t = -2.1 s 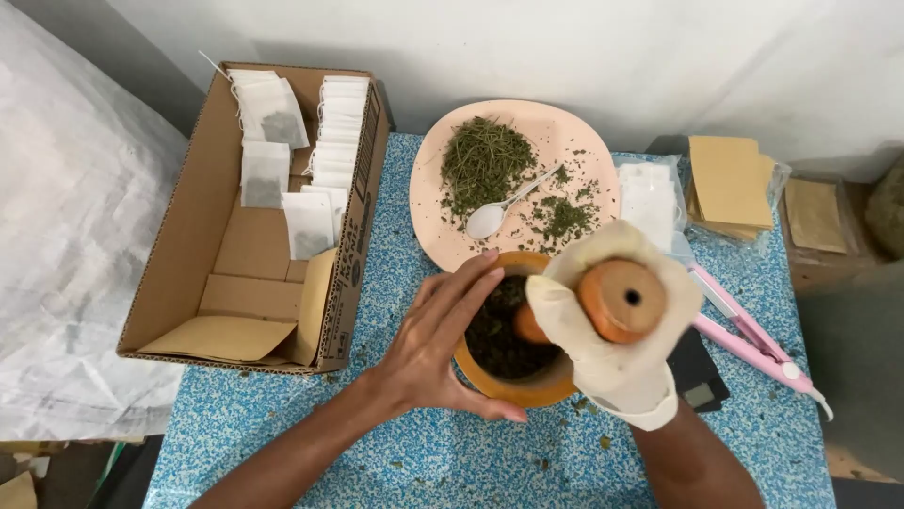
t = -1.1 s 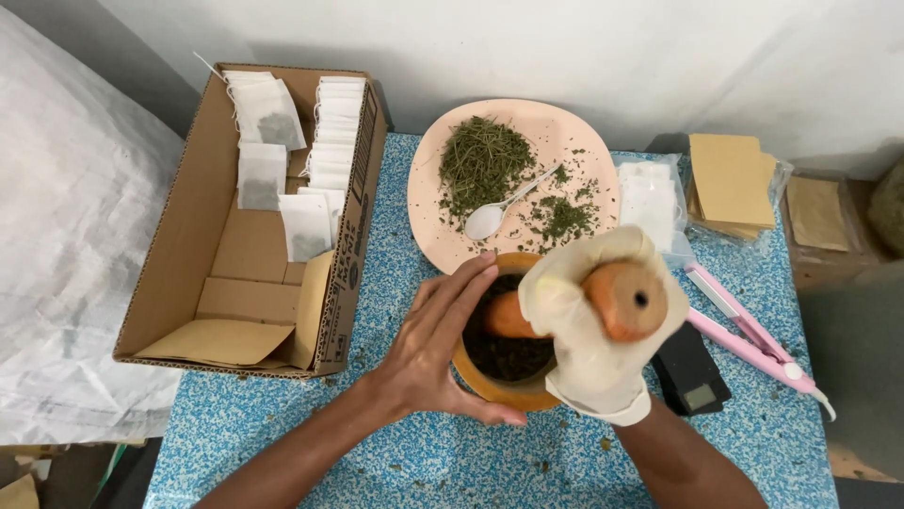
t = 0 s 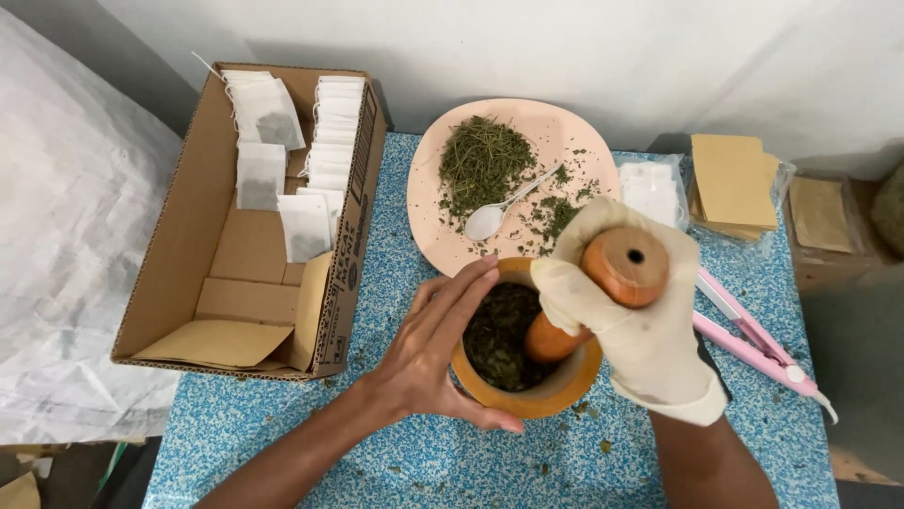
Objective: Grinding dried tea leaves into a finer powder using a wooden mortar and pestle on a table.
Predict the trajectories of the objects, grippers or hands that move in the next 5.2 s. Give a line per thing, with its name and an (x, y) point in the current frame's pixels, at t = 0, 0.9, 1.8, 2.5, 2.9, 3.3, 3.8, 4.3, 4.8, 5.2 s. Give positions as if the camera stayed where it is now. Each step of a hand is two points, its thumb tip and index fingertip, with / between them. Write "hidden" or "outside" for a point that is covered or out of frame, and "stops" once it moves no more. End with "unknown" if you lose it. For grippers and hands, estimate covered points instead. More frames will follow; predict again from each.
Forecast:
wooden pestle: (596, 294) (587, 284) (587, 277) (603, 279) (558, 297) (577, 316) (563, 298) (582, 290) (589, 300) (570, 303)
right hand: (537, 260)/(561, 271) (531, 245)/(559, 254) (539, 240)/(570, 241) (558, 234)/(580, 241) (519, 249)/(541, 251) (515, 284)/(539, 282) (527, 269)/(537, 263) (542, 262)/(568, 250) (531, 275)/(552, 272) (531, 290)/(559, 262)

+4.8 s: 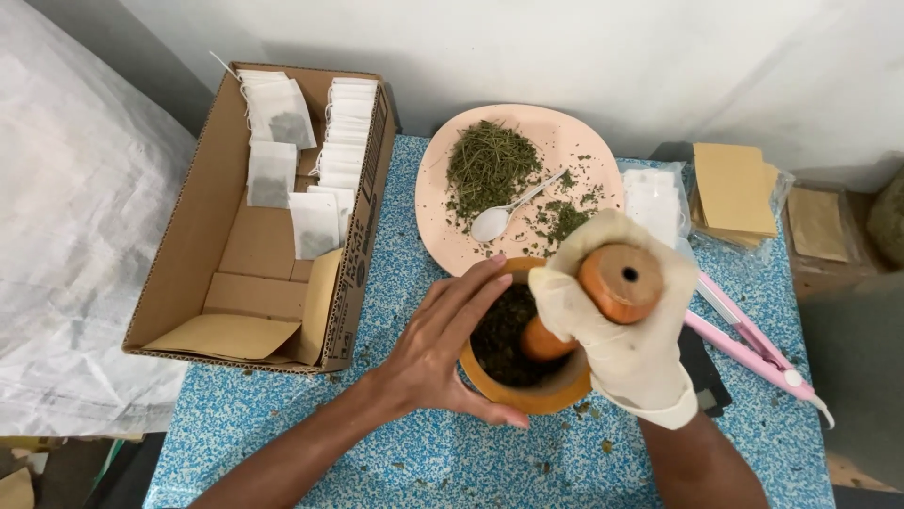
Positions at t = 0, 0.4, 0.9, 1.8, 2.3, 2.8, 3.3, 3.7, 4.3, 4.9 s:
wooden pestle: (593, 303) (575, 305) (605, 295) (595, 290) (586, 298) (567, 291) (599, 280) (575, 299) (572, 288) (582, 272)
right hand: (537, 277)/(558, 275) (537, 292)/(564, 265) (561, 262)/(580, 258) (563, 260)/(588, 245) (527, 269)/(551, 271) (579, 211)/(595, 226) (562, 243)/(584, 240) (537, 251)/(549, 253) (555, 223)/(571, 225) (565, 206)/(588, 217)

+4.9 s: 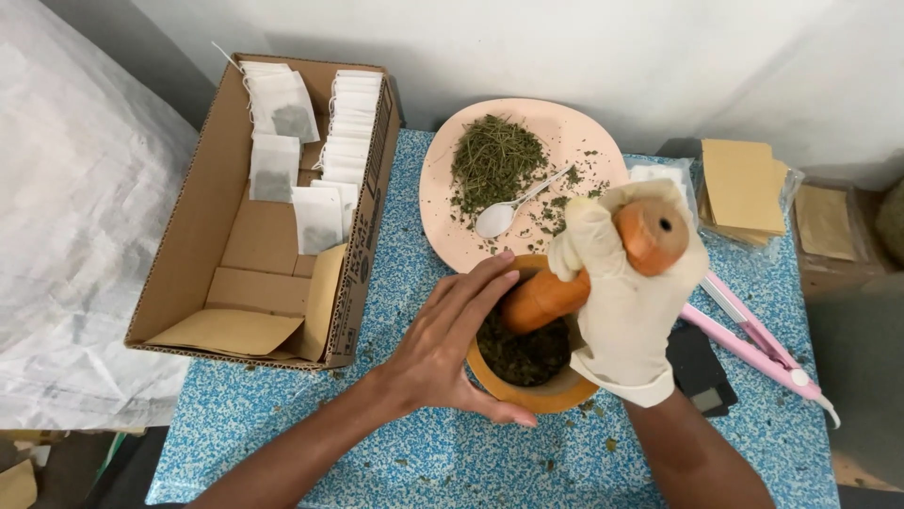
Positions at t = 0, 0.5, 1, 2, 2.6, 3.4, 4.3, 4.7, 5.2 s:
wooden pestle: (593, 270) (625, 273) (590, 290) (619, 278) (596, 296) (597, 304) (570, 321) (580, 297) (589, 293)
right hand: (576, 203)/(600, 214) (579, 218)/(606, 233) (563, 238)/(581, 241) (571, 229)/(604, 234) (558, 254)/(573, 263) (539, 286)/(560, 280) (504, 300)/(533, 282) (555, 259)/(563, 262) (550, 273)/(580, 243)

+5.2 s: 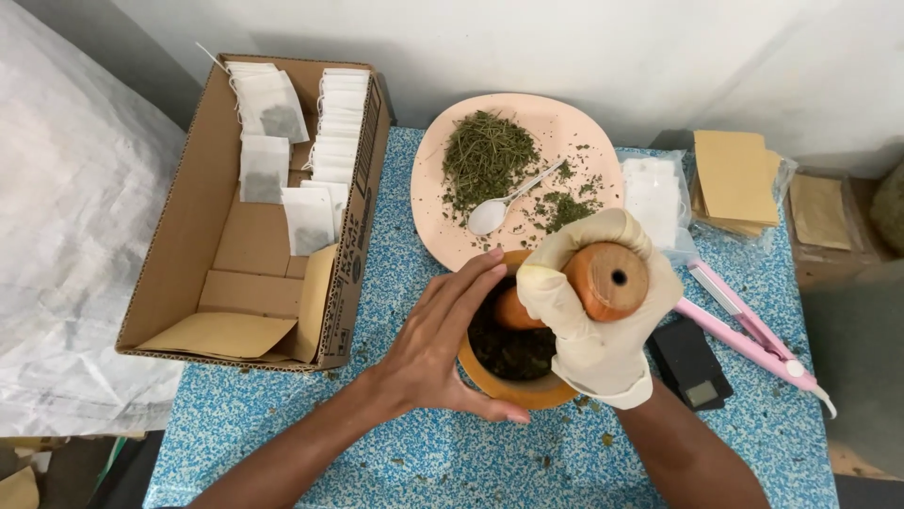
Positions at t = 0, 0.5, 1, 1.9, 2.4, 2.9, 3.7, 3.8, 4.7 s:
wooden pestle: (576, 291) (579, 301) (568, 279) (563, 287) (586, 258) (597, 274) (602, 277) (605, 266) (573, 273)
right hand: (536, 272)/(567, 241) (513, 286)/(540, 281) (555, 224)/(576, 222) (554, 220)/(565, 207) (556, 192)/(591, 207) (549, 215)/(575, 225) (559, 225)/(591, 236) (559, 211)/(591, 219) (553, 226)/(575, 222)

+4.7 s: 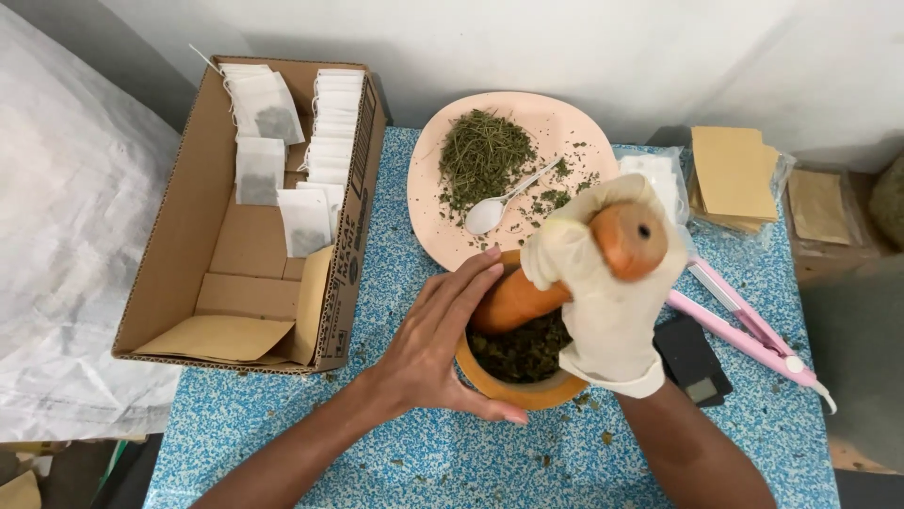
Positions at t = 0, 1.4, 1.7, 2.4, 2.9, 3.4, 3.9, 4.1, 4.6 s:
wooden pestle: (571, 271) (573, 309) (563, 321) (574, 298) (594, 283) (598, 326) (575, 277) (601, 305) (556, 267)
right hand: (550, 224)/(572, 220) (525, 289)/(548, 273) (540, 267)/(561, 272) (578, 215)/(592, 237) (562, 229)/(585, 240) (593, 251)/(605, 264) (591, 177)/(600, 209) (612, 205)/(629, 230) (573, 158)/(587, 197)

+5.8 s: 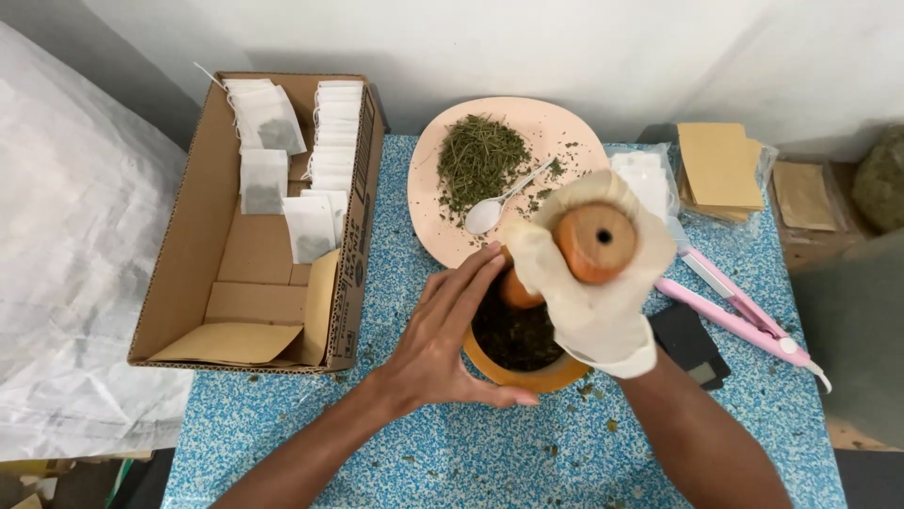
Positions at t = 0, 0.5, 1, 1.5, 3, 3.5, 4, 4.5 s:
wooden pestle: (571, 259) (612, 288) (575, 286) (596, 267) (602, 247) (612, 274) (588, 273) (582, 278)
right hand: (519, 229)/(543, 226) (561, 250)/(582, 250) (555, 220)/(571, 236) (562, 215)/(586, 229) (598, 180)/(614, 197) (569, 224)/(589, 229) (612, 159)/(612, 223) (544, 253)/(564, 245)

